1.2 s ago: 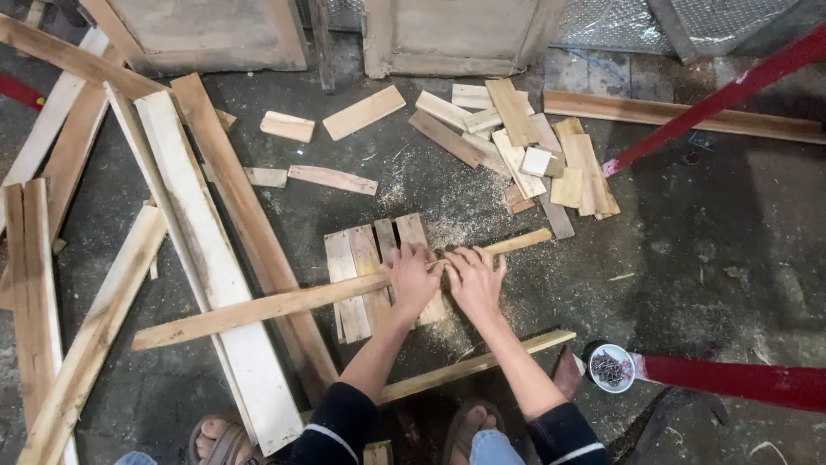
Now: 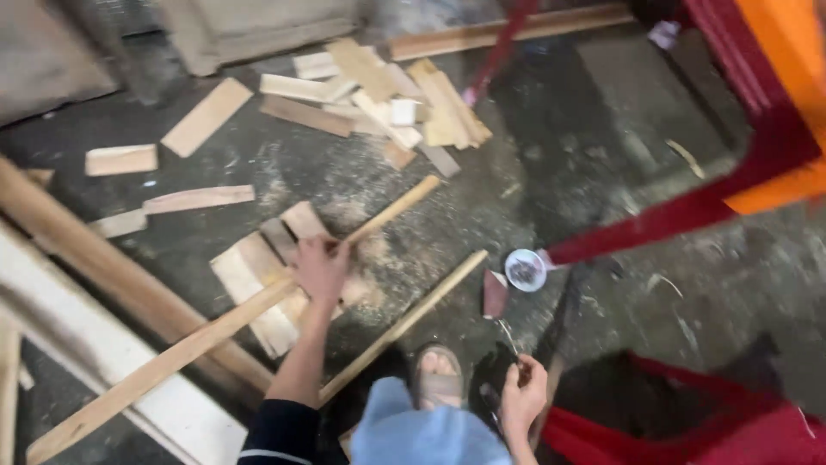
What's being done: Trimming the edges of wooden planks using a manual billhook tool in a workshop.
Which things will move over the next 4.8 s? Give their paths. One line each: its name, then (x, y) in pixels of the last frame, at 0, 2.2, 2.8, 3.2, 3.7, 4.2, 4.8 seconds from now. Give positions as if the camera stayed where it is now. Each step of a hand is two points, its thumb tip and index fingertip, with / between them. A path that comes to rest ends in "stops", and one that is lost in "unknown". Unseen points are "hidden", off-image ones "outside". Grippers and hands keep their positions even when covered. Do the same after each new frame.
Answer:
long narrow wooden slat: (252, 307) (202, 319) (205, 309) (207, 310) (194, 315) (192, 310) (199, 316)
billhook with curved dark blade: (555, 355) (437, 379) (229, 283) (247, 281) (254, 289) (220, 294) (209, 313)
left hand: (346, 242)/(337, 247) (297, 219)/(290, 223) (290, 222)/(285, 225) (291, 223)/(287, 227) (269, 236)/(255, 250) (216, 306)/(183, 317) (211, 305)/(196, 306)
right hand: (514, 372)/(521, 358) (467, 356)/(472, 326) (354, 292)/(354, 262) (360, 291)/(356, 262) (360, 286)/(355, 258) (357, 288)/(353, 259) (351, 295)/(346, 268)

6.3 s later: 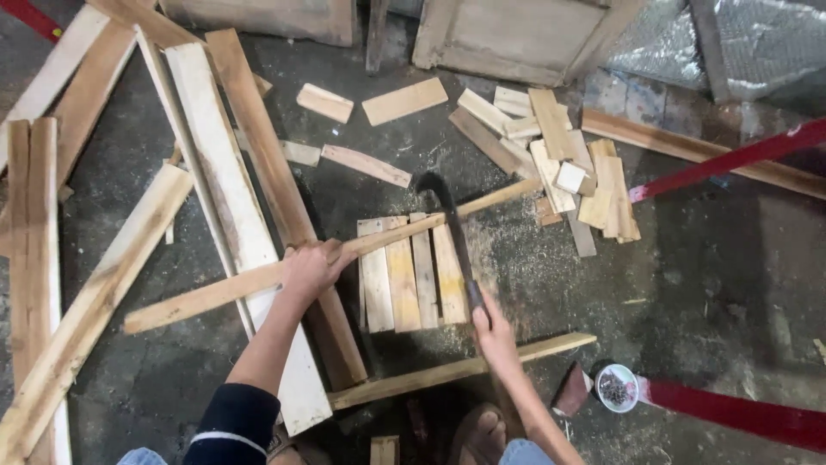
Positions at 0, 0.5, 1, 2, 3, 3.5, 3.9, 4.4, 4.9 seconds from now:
billhook with curved dark blade: (470, 282) (471, 284) (496, 281) (506, 260) (519, 270) (528, 262) (523, 258) (502, 257) (484, 277)
right hand: (481, 316)/(486, 289) (480, 311)/(482, 287) (488, 309)/(493, 279) (496, 307)/(505, 276) (501, 305)/(519, 273) (507, 306)/(520, 269) (521, 311)/(539, 268) (502, 306)/(513, 272) (488, 309)/(495, 278)

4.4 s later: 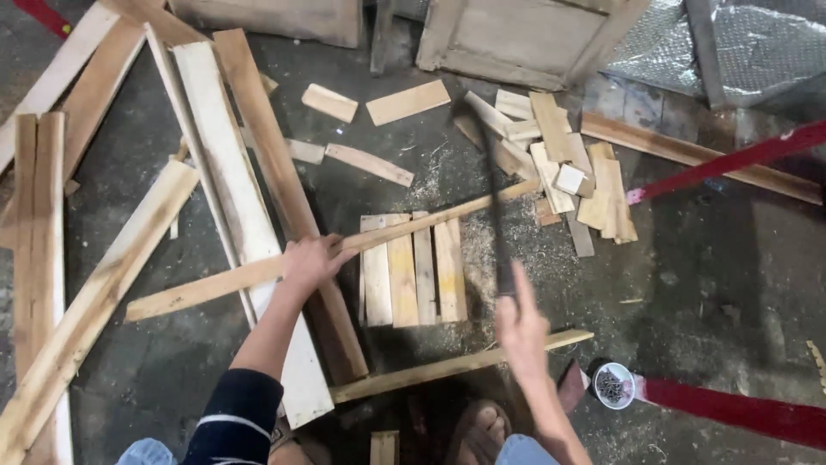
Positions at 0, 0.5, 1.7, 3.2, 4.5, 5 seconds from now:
long narrow wooden slat: (336, 251) (339, 253) (334, 253) (336, 247) (334, 238) (325, 237)
billhook with curved dark blade: (502, 252) (484, 272) (531, 287) (499, 320) (472, 281) (466, 279)
left hand: (353, 251)/(337, 245) (355, 251)/(338, 246) (356, 252)/(336, 238) (380, 235)/(384, 223) (350, 240)/(342, 220) (354, 233)/(339, 230)
right hand: (501, 299)/(512, 267) (487, 302)/(495, 273) (527, 331)/(536, 301) (499, 364)/(507, 340) (477, 311)/(484, 288) (471, 312)/(478, 285)

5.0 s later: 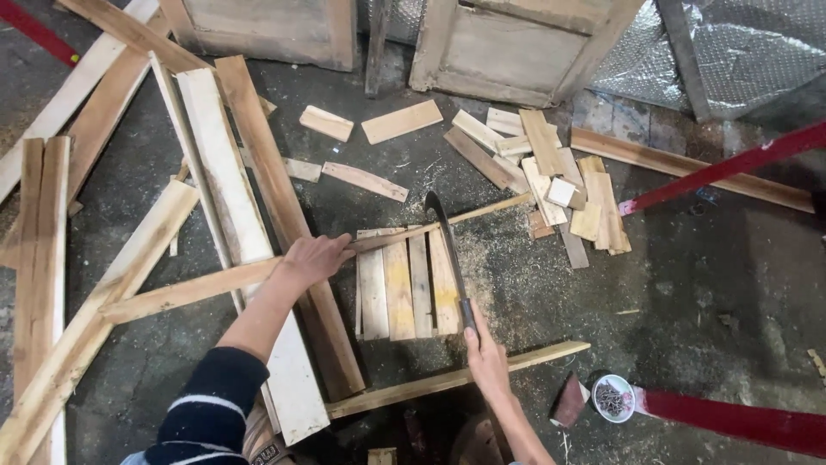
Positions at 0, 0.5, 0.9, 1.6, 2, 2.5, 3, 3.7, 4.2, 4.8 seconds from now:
long narrow wooden slat: (323, 254) (327, 250) (326, 260) (330, 264) (333, 266) (334, 261) (329, 276) (392, 222) (447, 216) (496, 352)
billhook with curved dark blade: (462, 294) (463, 292) (462, 288) (507, 265) (465, 294) (467, 288) (468, 303) (611, 244) (593, 257) (593, 257)
left hand: (351, 250)/(336, 248) (351, 251)/(338, 250) (356, 253)/(347, 249) (339, 265)/(346, 242) (338, 265)/(347, 242) (333, 268)/(348, 244) (332, 273)/(350, 246) (383, 226)/(383, 248) (397, 226)/(386, 260) (446, 395)/(435, 367)
right hand: (468, 327)/(475, 300) (473, 325)/(481, 292) (462, 319)/(466, 293) (502, 317)/(520, 275) (470, 323)/(481, 290) (472, 318)/(476, 288) (473, 326)/(482, 299) (612, 265)/(628, 245) (603, 227)/(652, 206) (736, 305)/(769, 303)

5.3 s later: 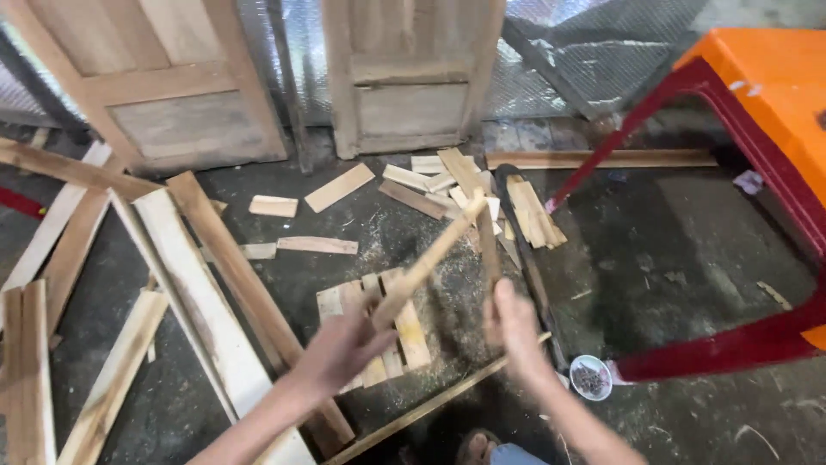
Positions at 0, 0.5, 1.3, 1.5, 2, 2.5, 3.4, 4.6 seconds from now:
long narrow wooden slat: (368, 325) (295, 354) (281, 323) (279, 332) (329, 335) (304, 342) (275, 356) (242, 377)
billhook with curved dark blade: (532, 271) (532, 271) (532, 271) (532, 271) (532, 271) (537, 281) (544, 252) (428, 356)
left hand: (392, 334)/(391, 310) (334, 343)/(308, 355) (317, 326)/(291, 323) (323, 331)/(295, 335) (382, 297)/(369, 320) (336, 304)/(332, 332) (320, 325)/(300, 330) (312, 326)/(288, 351)
right hand: (509, 284)/(493, 316) (595, 314)/(603, 338) (572, 352)/(583, 339) (560, 320)/(576, 322) (557, 290)/(573, 277) (546, 325)/(561, 326) (549, 292)/(556, 293) (449, 410)/(451, 373)

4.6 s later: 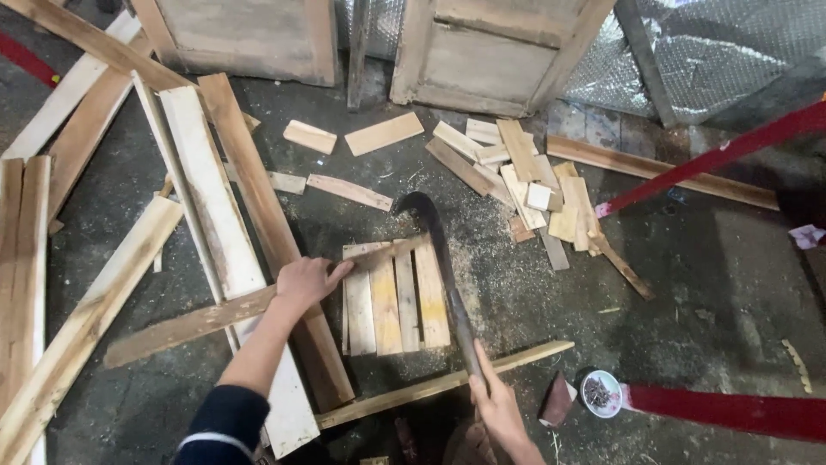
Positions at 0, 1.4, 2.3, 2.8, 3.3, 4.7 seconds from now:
long narrow wooden slat: (274, 298) (335, 266) (374, 282) (461, 271) (486, 293) (448, 307)
billhook with curved dark blade: (461, 320) (578, 264) (571, 275) stops
wide white plank: (235, 265) (235, 265) (235, 265) (234, 271) (222, 270) (277, 278)
left hand: (351, 264)/(320, 282) (374, 258)/(381, 247) (332, 291)/(326, 273) (307, 359)/(254, 335) (279, 369)/(249, 339) (312, 338)/(319, 334)
right hand: (475, 378)/(482, 342) (590, 314)/(604, 288) (471, 261)/(467, 265) (561, 275)/(554, 272) (587, 306)/(582, 302) (530, 364)/(519, 328)

